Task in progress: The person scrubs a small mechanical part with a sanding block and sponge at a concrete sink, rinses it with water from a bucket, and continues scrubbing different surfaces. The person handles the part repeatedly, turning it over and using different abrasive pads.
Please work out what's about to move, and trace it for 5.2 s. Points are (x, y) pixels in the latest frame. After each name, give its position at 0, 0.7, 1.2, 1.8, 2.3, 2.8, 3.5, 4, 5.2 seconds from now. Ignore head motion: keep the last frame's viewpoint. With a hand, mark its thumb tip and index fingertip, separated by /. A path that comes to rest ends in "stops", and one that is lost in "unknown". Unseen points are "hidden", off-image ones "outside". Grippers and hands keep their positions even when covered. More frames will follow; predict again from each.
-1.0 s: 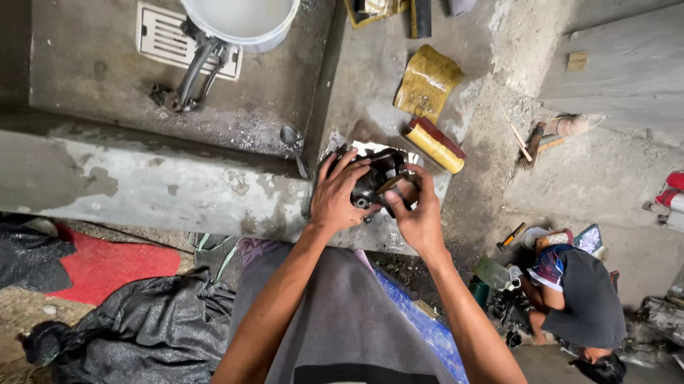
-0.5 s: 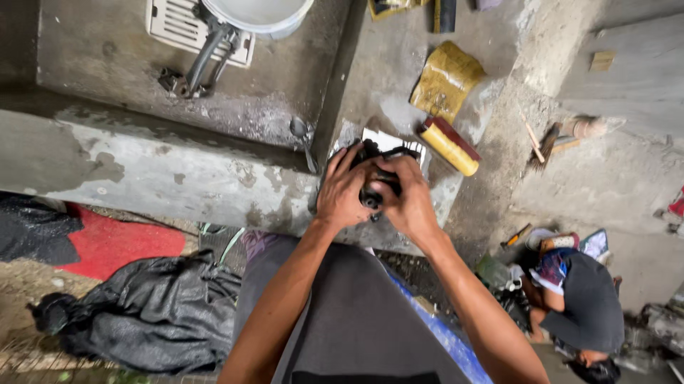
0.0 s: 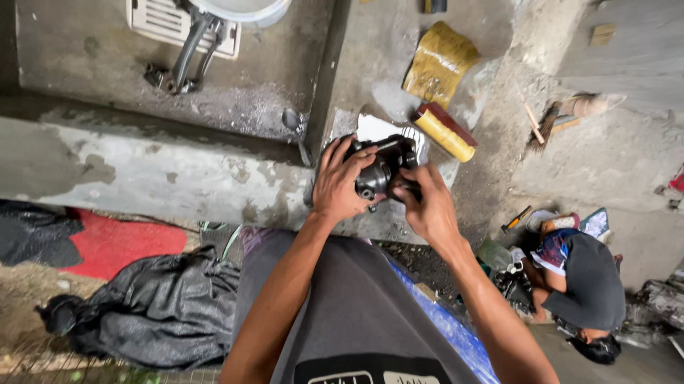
sanding block wrapped in dark sandpaper: (406, 187) (381, 173) (383, 170) (396, 185) (386, 158) (400, 180) (403, 153) (405, 146) (393, 191)
left hand: (382, 194)/(371, 156) (371, 187)/(368, 155) (372, 188)/(362, 156) (375, 189)/(364, 160) (372, 190)/(363, 157) (375, 191)/(365, 164) (392, 193)/(375, 164) (397, 193)/(380, 162) (358, 183)/(362, 141)
right hand: (387, 188)/(395, 171) (373, 182)/(381, 162) (384, 180)/(384, 164) (388, 178)/(410, 163) (378, 170)/(398, 156) (385, 159)/(406, 149) (384, 145)/(397, 128) (403, 150)/(414, 135) (379, 193)/(396, 185)

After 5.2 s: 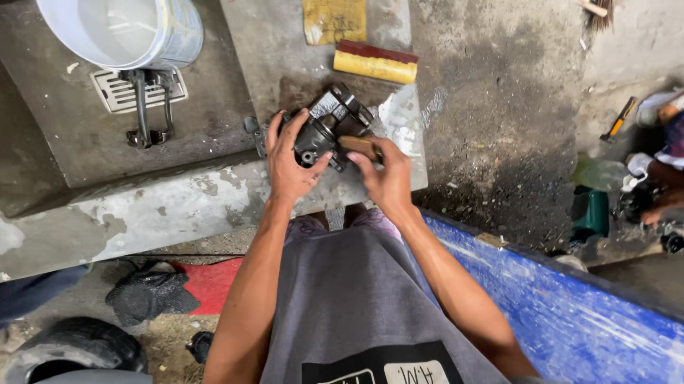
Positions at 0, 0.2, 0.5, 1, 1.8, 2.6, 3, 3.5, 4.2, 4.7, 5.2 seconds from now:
black metal mechanical part: (327, 128) (325, 128) (323, 128) (318, 128) (316, 134) (325, 132) (325, 135) (331, 134) (327, 129) (333, 121) (331, 113)
sanding block wrapped in dark sandpaper: (360, 147) (351, 145) (345, 147) (334, 130) (301, 116) (331, 117) (320, 110) (331, 119) (325, 100) (355, 113) (388, 143)
left hand: (330, 155)/(307, 113) (330, 155)/(305, 110) (330, 153)/(300, 109) (320, 158)/(296, 99) (339, 155)/(304, 116) (347, 154)/(313, 102) (351, 155)/(307, 97) (349, 164)/(310, 100) (351, 154)/(302, 94) (347, 151)/(305, 97) (328, 132)/(305, 92)
right hand: (348, 155)/(361, 140) (353, 154)/(362, 141) (348, 153)/(352, 135) (331, 136)/(324, 110) (315, 119)/(293, 105) (307, 133)/(306, 102) (315, 121)/(316, 95) (311, 125)/(312, 100) (316, 111)/(322, 90) (346, 127)/(349, 104) (383, 124)/(383, 123)

